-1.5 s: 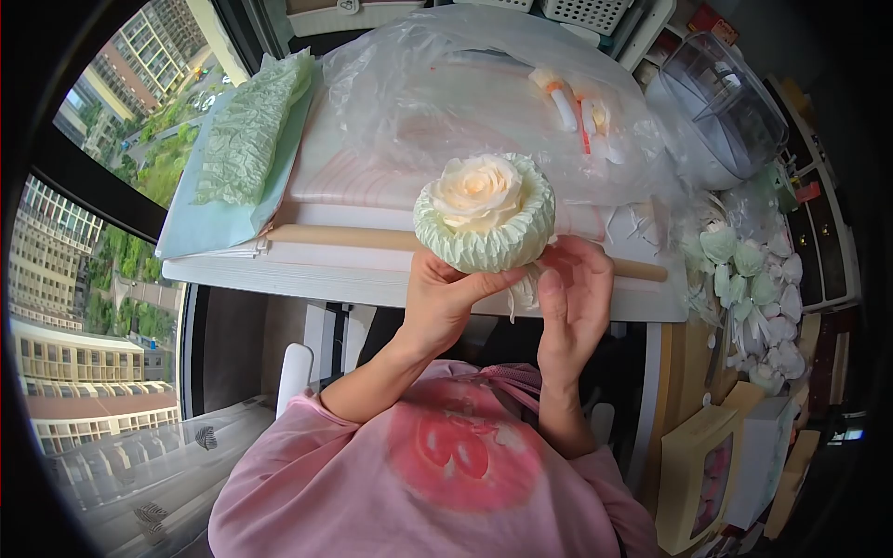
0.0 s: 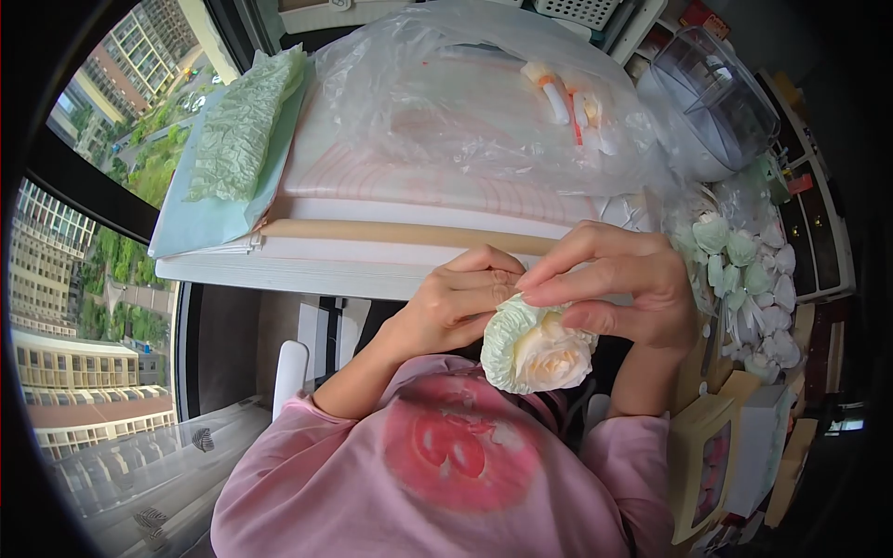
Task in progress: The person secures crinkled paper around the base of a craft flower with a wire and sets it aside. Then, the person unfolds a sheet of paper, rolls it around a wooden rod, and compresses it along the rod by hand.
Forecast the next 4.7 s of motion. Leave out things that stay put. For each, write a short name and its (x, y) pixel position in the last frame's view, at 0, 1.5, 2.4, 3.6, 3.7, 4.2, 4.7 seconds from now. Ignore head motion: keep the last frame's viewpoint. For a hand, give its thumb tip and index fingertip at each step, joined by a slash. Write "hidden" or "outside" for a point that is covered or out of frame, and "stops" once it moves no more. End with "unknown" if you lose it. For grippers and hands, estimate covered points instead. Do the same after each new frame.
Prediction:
peach craft rose wrapped in green crinkled paper: (537, 345) (531, 341) (510, 324) (508, 296) (493, 277) (459, 207) (469, 209)
left hand: (512, 318)/(529, 295) (512, 323)/(530, 287) (511, 318)/(514, 277) (499, 293)/(499, 258) (484, 279)/(482, 243) (489, 256)/(489, 218) (490, 271)/(485, 231)
right hand: (567, 330)/(547, 286) (571, 299)/(550, 275) (595, 286)/(568, 255) (571, 258)/(538, 218) (590, 243)/(560, 195) (503, 270)/(525, 246) (508, 263)/(523, 254)

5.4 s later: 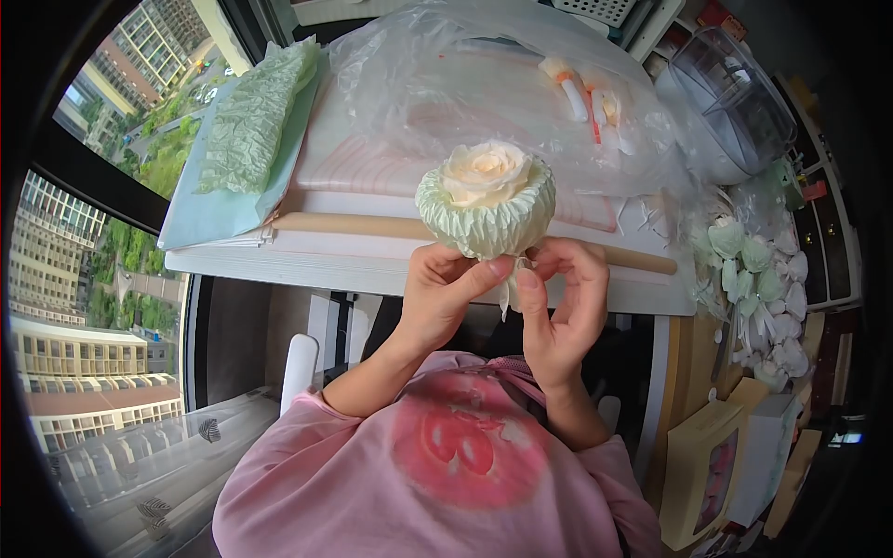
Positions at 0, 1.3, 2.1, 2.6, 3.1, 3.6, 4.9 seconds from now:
peach craft rose wrapped in green crinkled paper: (486, 205) (466, 219) (461, 229) (464, 224) (469, 217) (477, 225) (483, 278)
left hand: (500, 269)/(506, 239) (502, 284)/(495, 231) (496, 290)/(492, 239) (488, 284)/(484, 240) (490, 275)/(494, 244) (495, 284)/(497, 248) (496, 275)/(492, 228)
right hand: (521, 265)/(547, 248) (506, 269)/(527, 253) (507, 283)/(518, 265) (516, 277)/(535, 266) (521, 274)/(534, 261) (526, 271)/(529, 256) (526, 262)/(539, 251)

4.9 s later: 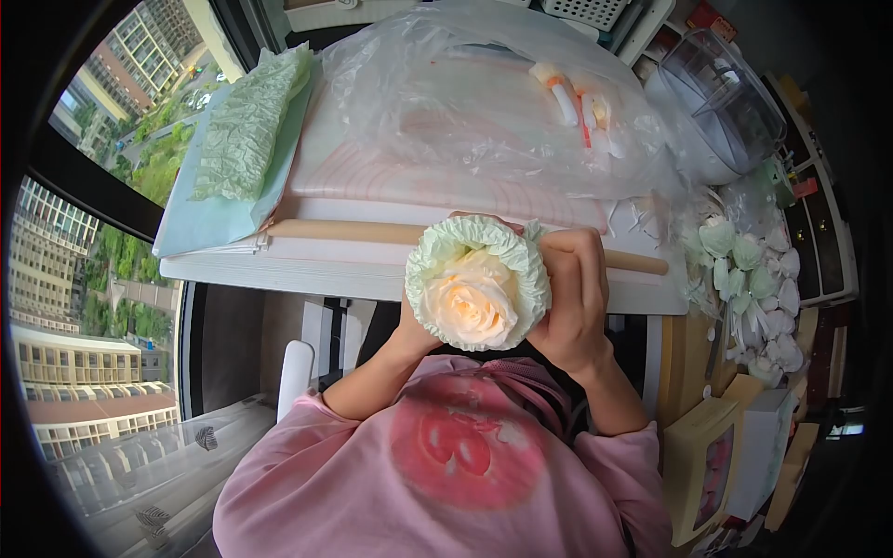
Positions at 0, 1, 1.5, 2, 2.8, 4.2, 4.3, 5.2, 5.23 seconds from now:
peach craft rose wrapped in green crinkled paper: (477, 282) (460, 259) (487, 216) (497, 261) (491, 212) (487, 224) (487, 225) (497, 227) (497, 228)
left hand: (490, 279)/(485, 233) (478, 276)/(479, 236) (495, 280)/(506, 243) (491, 284)/(493, 252) (493, 275)/(501, 237) stops
right hand: (520, 265)/(532, 255) (538, 254)/(543, 247) (529, 264)/(537, 248) (526, 275)/(533, 261) (536, 261)/(531, 250) stops

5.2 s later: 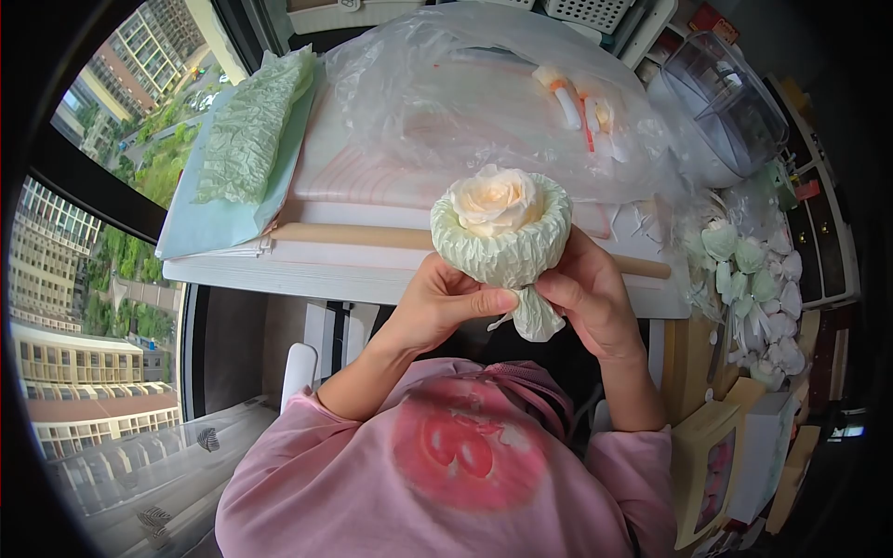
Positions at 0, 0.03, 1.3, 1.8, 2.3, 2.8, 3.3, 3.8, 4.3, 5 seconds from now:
peach craft rose wrapped in green crinkled paper: (501, 233) (501, 233) (456, 201) (460, 200) (466, 202) (469, 206) (463, 209) (456, 209) (443, 212) (448, 204)
right hand: (538, 272)/(539, 254) (538, 271)/(539, 253) (507, 275)/(533, 260) (518, 284)/(526, 273) (523, 288)/(531, 276) (522, 285)/(540, 269) (520, 281)/(541, 273) (523, 280)/(537, 272) (524, 283)/(542, 259) (505, 284)/(525, 251)

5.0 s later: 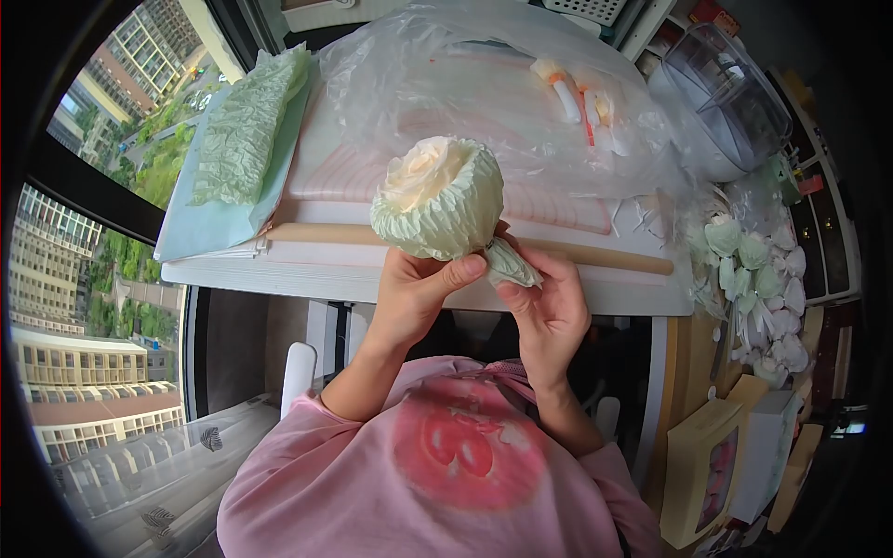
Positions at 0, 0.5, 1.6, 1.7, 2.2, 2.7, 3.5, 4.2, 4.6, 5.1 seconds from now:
peach craft rose wrapped in green crinkled paper: (441, 202) (480, 280) (512, 331) (513, 334) (491, 345) (486, 349) (532, 301) (789, 223) (788, 237) (782, 256)
left hand: (478, 260)/(478, 212) (467, 295)/(464, 247) (472, 431)/(519, 223) (480, 430)/(523, 235) (509, 312)/(546, 242) (519, 338)/(547, 286) (407, 256)/(520, 219) (437, 275)/(466, 222) (429, 275)/(454, 230) (374, 236)/(395, 196)
right hand: (500, 283)/(521, 249) (497, 314)/(545, 233) (498, 329)/(498, 277) (504, 326)/(504, 272) (498, 316)/(486, 276) (493, 328)/(486, 278) (508, 321)/(514, 268) (771, 234)/(785, 241) (770, 249)/(787, 256) (770, 272)/(786, 277)

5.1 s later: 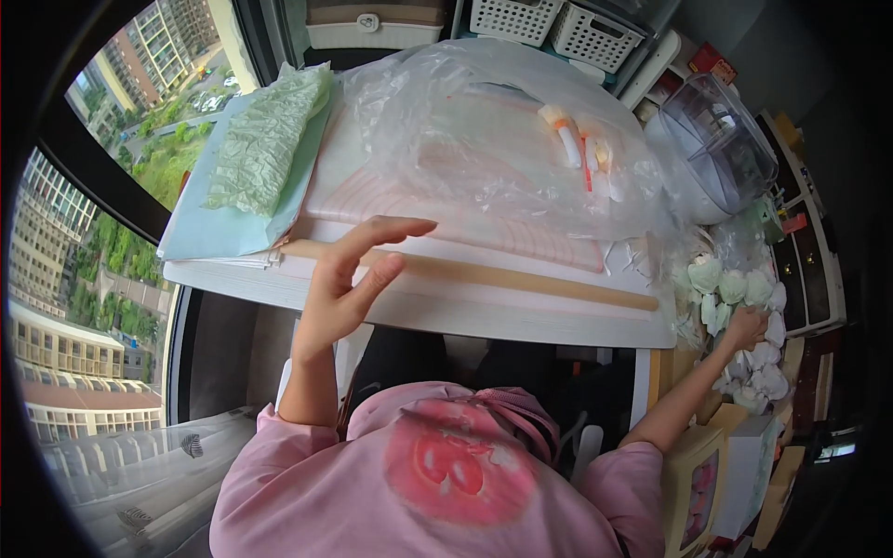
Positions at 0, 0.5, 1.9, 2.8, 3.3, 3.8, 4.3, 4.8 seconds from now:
pale green crinkled paper sheet: (265, 142) (265, 142) (449, 199) (476, 202) (467, 219) (466, 299) (503, 306) (497, 289)
left hand: (406, 261)/(423, 226) (284, 188)/(250, 151) (519, 356)/(544, 266) (512, 338)/(546, 285) (477, 269)/(516, 243) (547, 238)/(552, 223) (433, 269)/(399, 180) (382, 226)/(391, 227)
right hand: (750, 307)/(766, 311) (768, 293)/(786, 296) (549, 280)/(570, 221) (561, 303)/(570, 231) (581, 281)/(566, 258) (576, 267)/(601, 236) (625, 263)/(617, 249) (620, 267)/(610, 263)

